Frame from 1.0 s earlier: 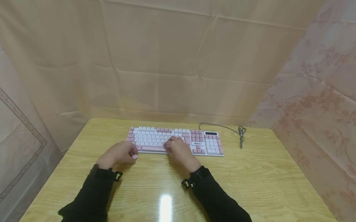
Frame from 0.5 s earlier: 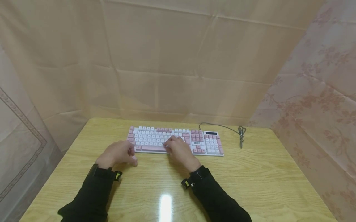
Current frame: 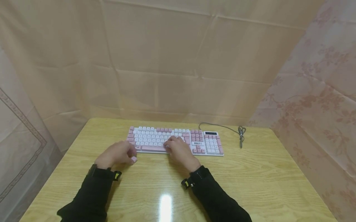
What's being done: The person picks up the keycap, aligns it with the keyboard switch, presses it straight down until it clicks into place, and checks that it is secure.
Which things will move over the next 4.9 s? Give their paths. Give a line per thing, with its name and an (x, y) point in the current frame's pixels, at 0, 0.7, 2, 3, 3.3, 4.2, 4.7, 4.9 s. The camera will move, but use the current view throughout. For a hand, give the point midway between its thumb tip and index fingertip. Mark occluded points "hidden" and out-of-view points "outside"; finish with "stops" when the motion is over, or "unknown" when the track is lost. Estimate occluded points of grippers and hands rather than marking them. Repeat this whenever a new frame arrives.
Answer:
small pink keycap: (134, 159) (134, 156) (133, 147) stops
left hand: (136, 161) (135, 159) (134, 149) stops

